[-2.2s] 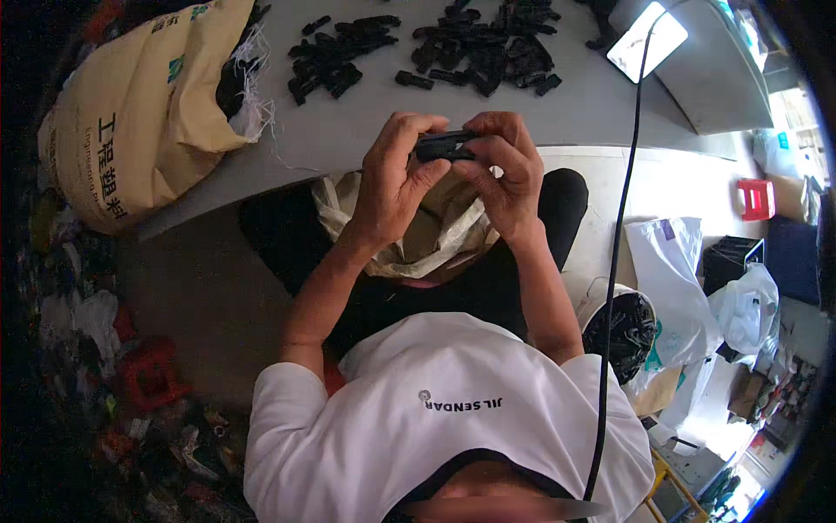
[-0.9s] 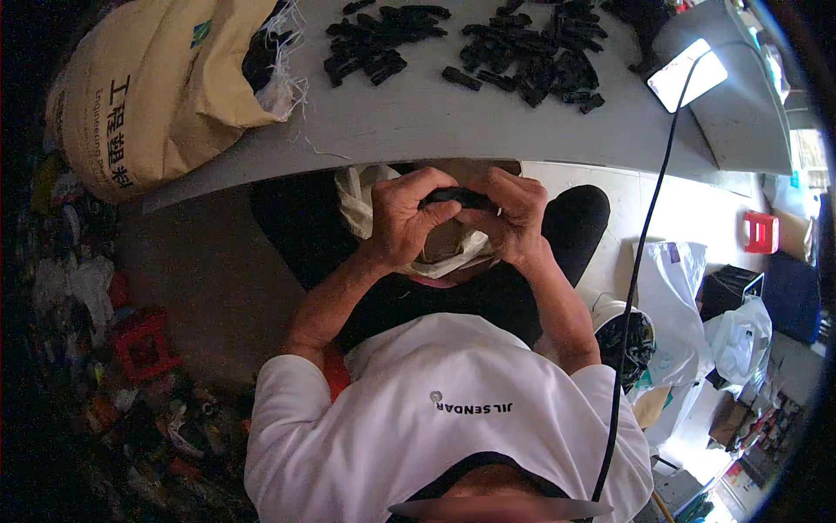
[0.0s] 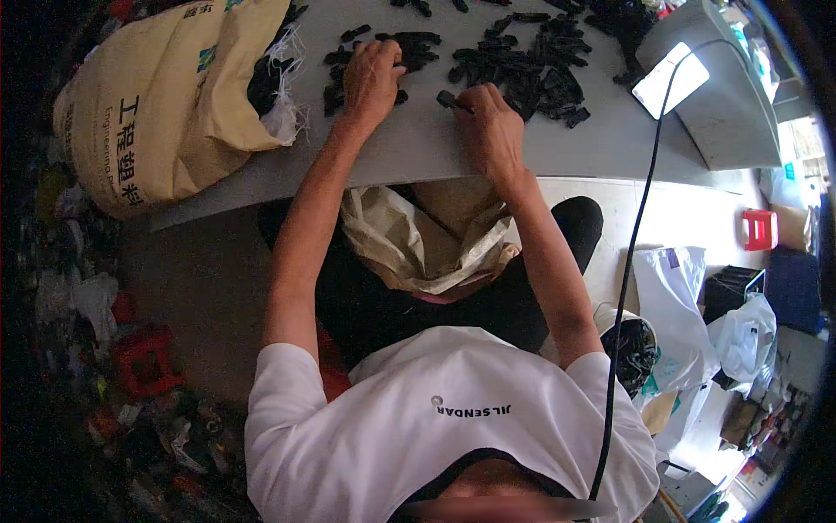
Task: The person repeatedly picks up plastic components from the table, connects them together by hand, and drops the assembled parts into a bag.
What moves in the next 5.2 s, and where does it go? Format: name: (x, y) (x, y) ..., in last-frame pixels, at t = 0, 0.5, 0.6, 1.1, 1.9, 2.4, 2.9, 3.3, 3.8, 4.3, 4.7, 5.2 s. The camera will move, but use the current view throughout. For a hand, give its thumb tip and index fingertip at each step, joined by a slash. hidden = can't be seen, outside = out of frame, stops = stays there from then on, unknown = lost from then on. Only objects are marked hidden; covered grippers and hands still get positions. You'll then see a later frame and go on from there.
long black plastic piece: (389, 60) (450, 117) (457, 130) (469, 164) (472, 177) (454, 195) (455, 204) (449, 201) (457, 193) (455, 213) (450, 196) (464, 207)
short black plastic piece: (453, 102) (498, 125) (508, 140) (508, 161) (505, 178) (491, 201) (486, 209) (476, 204) (498, 198) (486, 216) (477, 199) (488, 209)
left hand: (400, 66)/(398, 57) (464, 119)/(471, 111) (467, 134)/(477, 123) (481, 170)/(482, 155) (481, 184)/(477, 170) (456, 201)/(453, 189) (462, 209)/(455, 193) (457, 207)/(453, 191) (464, 200)/(455, 187) (460, 215)/(454, 203) (459, 205)/(459, 193) (466, 212)/(466, 193)
right hand: (464, 113)/(467, 103) (491, 132)/(496, 116) (493, 142)/(497, 128) (491, 181)/(504, 165) (482, 200)/(501, 184) (464, 217)/(475, 187) (464, 223)/(472, 195) (460, 219)/(469, 195) (471, 216)/(480, 191) (459, 228)/(465, 203) (466, 220)/(470, 192) (480, 219)/(488, 193)

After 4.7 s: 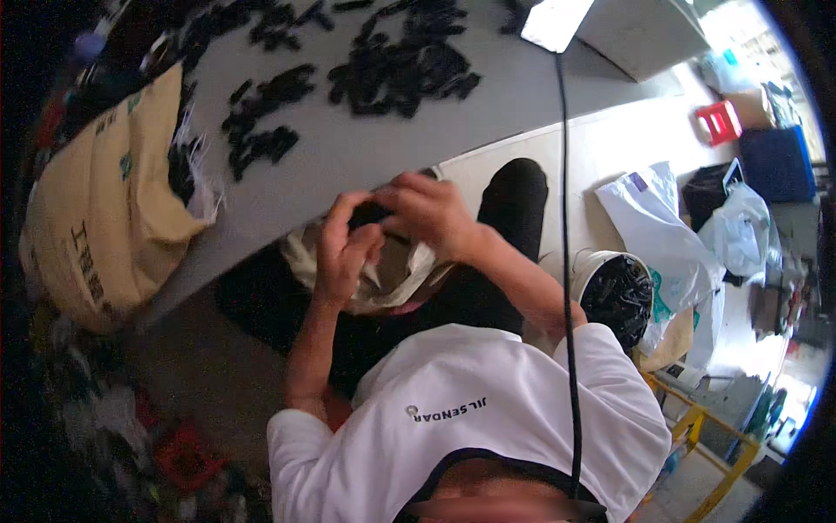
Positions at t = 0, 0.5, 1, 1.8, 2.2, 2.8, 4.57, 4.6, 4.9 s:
long black plastic piece: (364, 213) (380, 219) (376, 219) (370, 230) hidden hidden hidden hidden hidden
short black plastic piece: (381, 209) (397, 212) (402, 206) (394, 223) hidden hidden hidden hidden hidden
long black plastic piece: hidden hidden hidden hidden (292, 72) (307, 102) (367, 211) (367, 213) (370, 226)
short black plastic piece: hidden hidden hidden hidden (390, 99) (358, 125) (392, 196) (393, 199) (397, 217)
left hand: (375, 219)/(374, 206) (385, 223)/(375, 205) (392, 231)/(376, 206) (353, 190)/(340, 176) (301, 91)/(297, 79) (308, 105)/(304, 99) (379, 214)/(369, 195) (380, 216)/(370, 197) (388, 228)/(373, 212)
right hand: (389, 229)/(381, 202) (398, 224)/(396, 198) (402, 221)/(395, 196) (391, 233)/(387, 210) (389, 111)/(388, 102) (370, 126)/(368, 114) (392, 219)/(393, 197) (393, 222)/(393, 198) (395, 242)/(388, 204)

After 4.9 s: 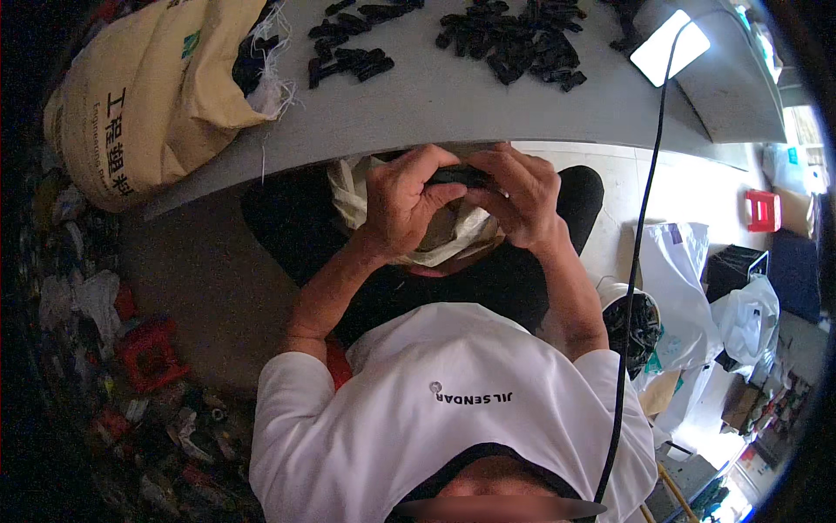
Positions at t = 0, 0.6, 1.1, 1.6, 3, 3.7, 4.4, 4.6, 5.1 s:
long black plastic piece: hidden (378, 10) (401, 6) (418, 69) (448, 152) (442, 185) hidden hidden hidden
short black plastic piece: hidden (451, 39) (435, 34) (473, 78) (478, 150) (464, 183) hidden hidden hidden
long black plastic piece: hidden hidden hidden (399, 17) (399, 17) (399, 17) (411, 16) (416, 11) (443, 98)
short black plastic piece: hidden hidden hidden hidden hidden hidden hidden (434, 69) (472, 103)
left hand: (465, 184)/(453, 163) (379, 20)/(382, 4) (395, 12)/outside (435, 61)/(424, 47) (462, 159)/(451, 142) (441, 158)/(436, 144) (411, 21)/(411, 8) (415, 19)/(413, 6) (461, 110)/(466, 92)
right hand: (465, 200)/(472, 160) (467, 66)/(457, 52) (437, 44)/(436, 32) (475, 94)/(476, 82) (463, 176)/(475, 143) (448, 194)/(452, 170) (418, 88)/(416, 73) (443, 82)/(445, 67) (470, 116)/(476, 108)

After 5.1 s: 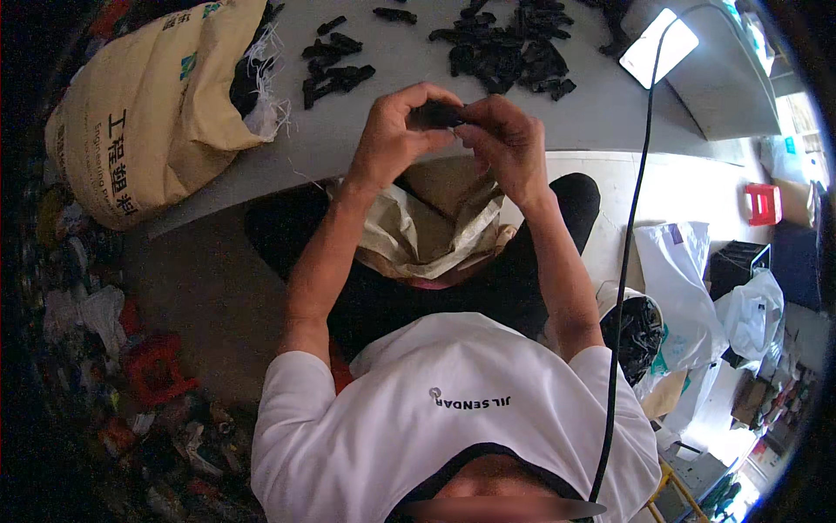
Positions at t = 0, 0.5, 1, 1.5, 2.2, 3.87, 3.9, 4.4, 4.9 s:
long black plastic piece: (432, 115) (446, 147) (445, 159) (435, 181) (436, 178) hidden hidden hidden hidden
short black plastic piece: (462, 118) (471, 142) (469, 157) (459, 182) (463, 169) hidden hidden hidden hidden
long black plastic piece: hidden hidden hidden hidden hidden hidden hidden (426, 27) (406, 75)
short black plastic piece: hidden hidden hidden hidden hidden hidden hidden (465, 51) (458, 102)
left hand: (452, 125)/(456, 107) (462, 160)/(452, 126) (460, 167)/(450, 151) (449, 189)/(440, 166) (448, 189)/(440, 162) (433, 89)/(434, 70) (433, 72)/(436, 54) (421, 38)/(419, 24) (413, 86)/(417, 57)
right hand: (461, 131)/(467, 123) (470, 164)/(482, 151) (465, 181)/(481, 161) (449, 206)/(456, 168) (451, 202)/(466, 178) (463, 162)/(456, 146) (463, 143)/(455, 126) (461, 80)/(458, 66) (482, 96)/(475, 95)

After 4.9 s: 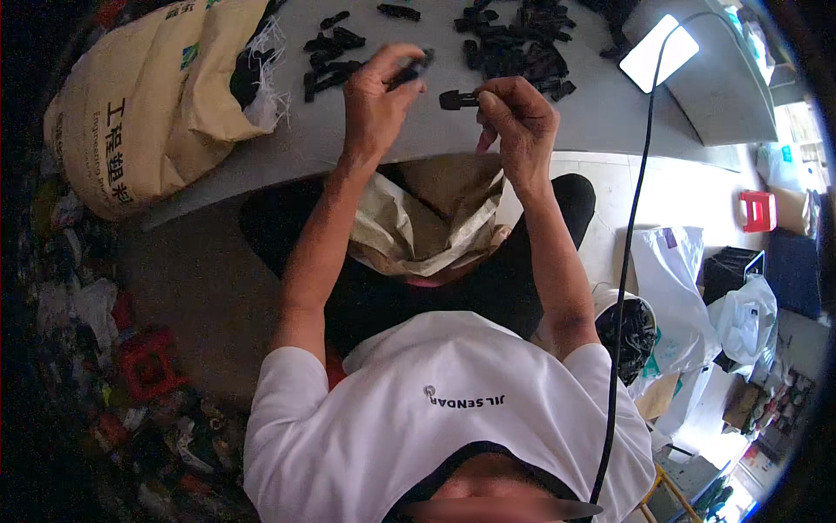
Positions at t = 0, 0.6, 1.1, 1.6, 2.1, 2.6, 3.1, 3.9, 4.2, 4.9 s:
long black plastic piece: (410, 71) (436, 137) (437, 155) (434, 167) (423, 175) (421, 170) (423, 160) (428, 181) (430, 188) (413, 198)
short black plastic piece: (461, 99) (470, 125) (469, 153) (464, 166) (449, 173) (449, 164) (449, 152) (455, 175) (460, 182) (426, 199)
left hand: (416, 82)/(421, 54) (452, 146)/(453, 125) (458, 167)/(450, 141) (446, 173)/(440, 158) (436, 179)/(429, 162) (436, 182)/(425, 158) (431, 166)/(426, 151) (442, 189)/(432, 169) (449, 195)/(437, 177) (378, 72)/(375, 63)
right hand: (485, 94)/(478, 92) (468, 144)/(479, 134) (462, 170)/(477, 156) (450, 194)/(462, 156) (440, 196)/(443, 154) (441, 197)/(443, 141) (450, 175)/(453, 145) (446, 206)/(450, 160) (449, 210)/(456, 165) (428, 173)/(429, 159)

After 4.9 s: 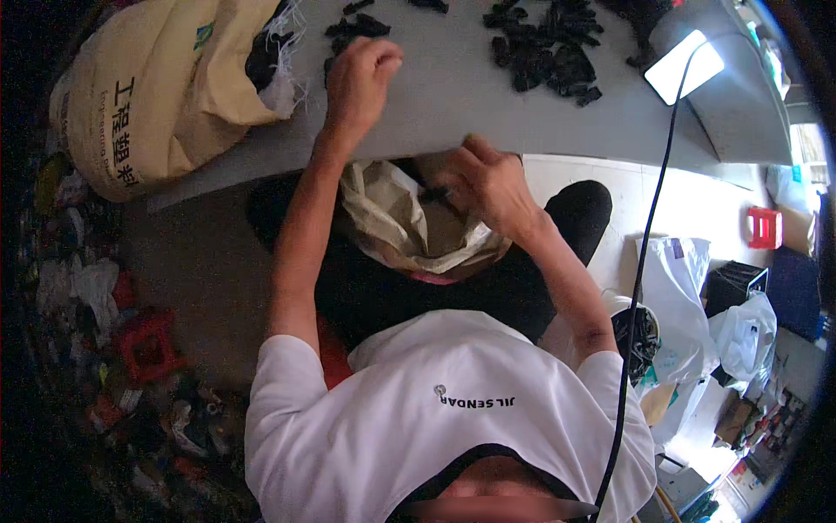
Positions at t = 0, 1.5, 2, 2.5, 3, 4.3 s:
long black plastic piece: hidden (448, 100) (452, 128) (459, 151) (448, 171) (440, 183)
short black plastic piece: hidden (489, 111) (484, 125) (492, 147) (476, 174) (455, 184)
left hand: (403, 63)/(400, 54) (459, 85)/(470, 95) (465, 127)/(467, 98) (478, 165)/(465, 144) (464, 178)/(457, 163) (429, 82)/(424, 58)
right hand: (450, 171)/(451, 156) (475, 115)/(483, 102) (479, 145)/(490, 129) (480, 171)/(495, 155) (466, 196)/(475, 168) (458, 193)/(456, 172)

